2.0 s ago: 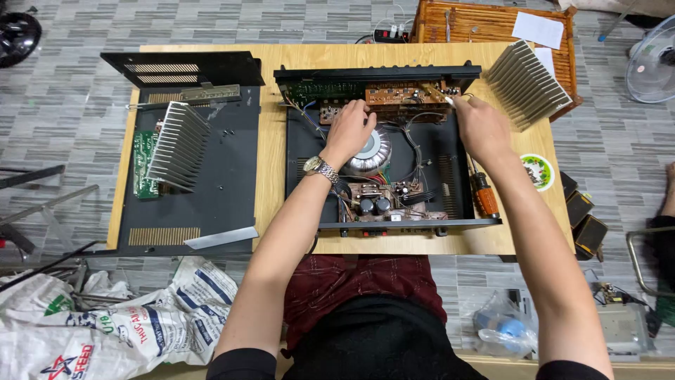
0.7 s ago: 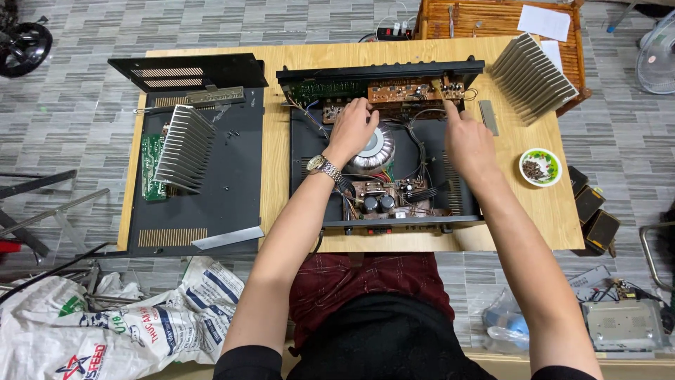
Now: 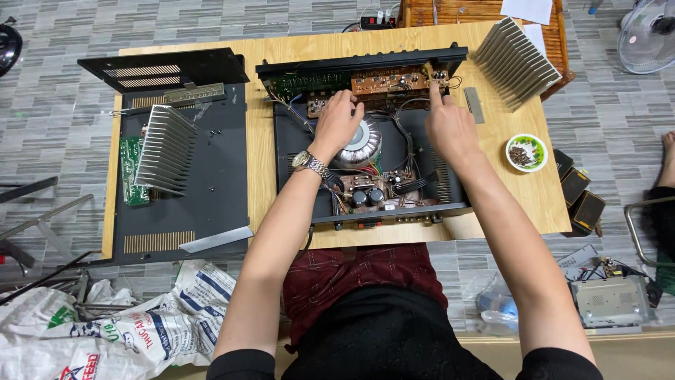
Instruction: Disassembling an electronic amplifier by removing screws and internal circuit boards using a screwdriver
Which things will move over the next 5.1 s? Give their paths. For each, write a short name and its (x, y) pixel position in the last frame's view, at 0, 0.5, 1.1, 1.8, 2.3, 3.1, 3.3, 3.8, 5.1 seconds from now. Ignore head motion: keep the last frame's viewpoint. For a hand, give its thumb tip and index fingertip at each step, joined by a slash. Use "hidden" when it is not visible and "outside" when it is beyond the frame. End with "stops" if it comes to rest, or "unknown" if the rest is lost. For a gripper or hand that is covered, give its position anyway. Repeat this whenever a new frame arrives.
white toothbrush with yellowed bristles: (432, 82) (437, 81) (437, 78) (434, 92) (449, 85) (451, 86) (453, 77) (428, 93) (427, 88)
right hand: (437, 116)/(436, 84) (439, 116)/(440, 84) (443, 116)/(440, 83) (440, 128)/(439, 97) (451, 122)/(454, 89) (449, 121)/(457, 92) (446, 114)/(458, 85) (406, 125)/(417, 112) (399, 101)/(413, 107)

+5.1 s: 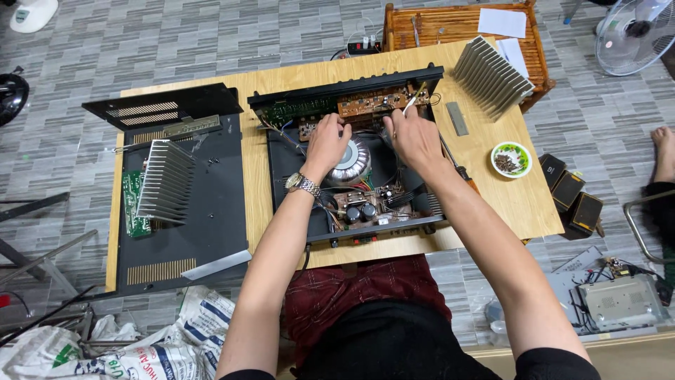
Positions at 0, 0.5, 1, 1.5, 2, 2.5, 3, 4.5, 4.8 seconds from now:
white toothbrush with yellowed bristles: (409, 106) (409, 108) (404, 109) (413, 107) (412, 104) (416, 103) (416, 103) (450, 117) (450, 124)
right hand: (384, 120)/(399, 125) (386, 120)/(400, 128) (384, 121)/(397, 130) (391, 117)/(404, 127) (389, 115)/(402, 124) (396, 113)/(408, 124) (392, 116)/(407, 125) (451, 130)/(447, 108) (452, 139)/(446, 116)

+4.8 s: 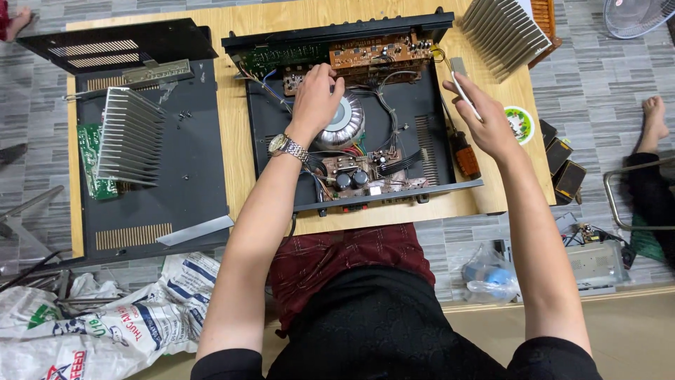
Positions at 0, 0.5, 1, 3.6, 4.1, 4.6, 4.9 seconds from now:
white toothbrush with yellowed bristles: (457, 83) (454, 79) (465, 106) (300, 81) (332, 48) (342, 43) (467, 79)
right hand: (458, 101)/(453, 73) (454, 97)/(451, 67) (470, 122)/(463, 95) (317, 39)/(310, 57) (356, 28)/(351, 44) (349, 30)/(348, 41) (471, 95)/(465, 102)

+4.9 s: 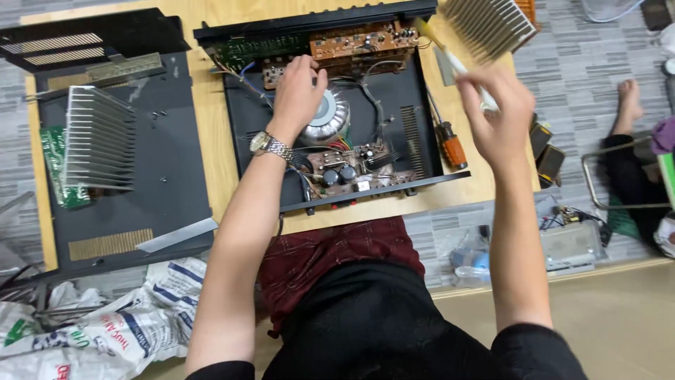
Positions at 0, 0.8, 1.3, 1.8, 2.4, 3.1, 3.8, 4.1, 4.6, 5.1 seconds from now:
white toothbrush with yellowed bristles: (457, 64) (470, 122) (472, 130) (475, 142) stops
orange-handled screwdriver: (444, 128) (444, 128) (469, 136) (339, 87) (311, 135) (316, 123) (317, 122) (316, 121) (322, 123) (323, 122)
left hand: (324, 69)/(318, 73) (325, 75)/(318, 70) (326, 74)/(319, 72) (304, 102)/(295, 77) (338, 179)/(306, 157) (335, 162)/(308, 136) (340, 163)/(308, 137) (339, 161)/(308, 134) (345, 173)/(334, 142) (343, 180)/(343, 158)
right hand: (459, 81)/(454, 88) (450, 142)/(459, 128) (476, 140)/(479, 127) (352, 107)/(335, 90) (294, 67)/(301, 91) (301, 68)/(311, 80) (302, 67)/(312, 81) (301, 67)/(308, 83) (303, 74)/(309, 93) (303, 73)/(311, 91)

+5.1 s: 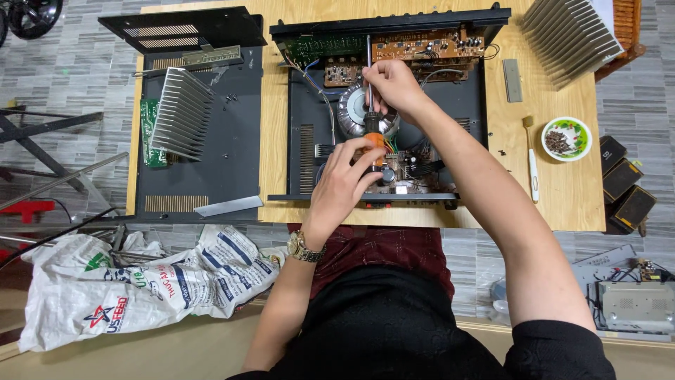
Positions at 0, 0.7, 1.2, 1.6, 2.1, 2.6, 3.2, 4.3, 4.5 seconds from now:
left hand: (381, 175)/(384, 153) (384, 173)/(378, 151) (382, 170)/(366, 151) (379, 176)/(390, 170) (384, 174)/(383, 146) (379, 172)/(363, 144) (381, 176)/(380, 151) (370, 177)/(396, 173) (382, 177)/(363, 158)
right hand: (361, 69)/(366, 87) (362, 70)/(365, 81) (361, 72)/(366, 81) (360, 70)/(363, 81) (359, 72)/(362, 79) (363, 76)/(361, 75) (359, 71)/(364, 79) (361, 70)/(360, 70) (358, 73)/(357, 73)

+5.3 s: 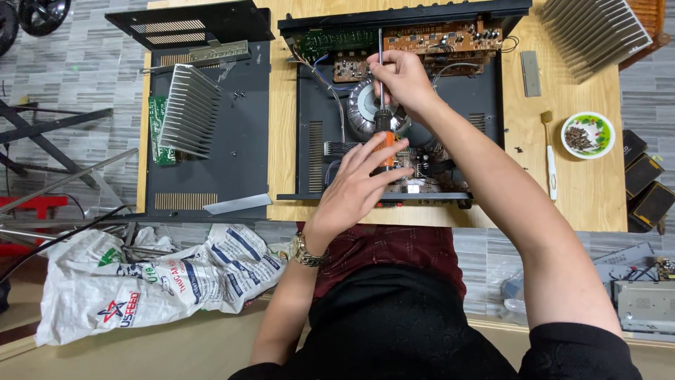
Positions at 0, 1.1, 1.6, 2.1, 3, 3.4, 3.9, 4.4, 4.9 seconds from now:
orange-handled screwdriver: (382, 112) (379, 113) (380, 113) (381, 113) (383, 157) (394, 168) (397, 173) (390, 170) (370, 140)
left hand: (386, 182)/(411, 167) (397, 173)/(386, 154) (383, 166)/(375, 137) (378, 160)/(372, 133) (383, 216)/(374, 182) (388, 229)/(379, 194) (389, 233)/(383, 198) (385, 229)/(377, 194) (373, 190)/(374, 161)
right hand: (370, 65)/(365, 65) (369, 67)/(366, 66) (369, 67)/(384, 31) (370, 69)/(380, 34) (378, 52)/(370, 71) outside/(453, 14) (531, 70)/(539, 80) (548, 18)/(544, 29) (359, 81)/(369, 102)

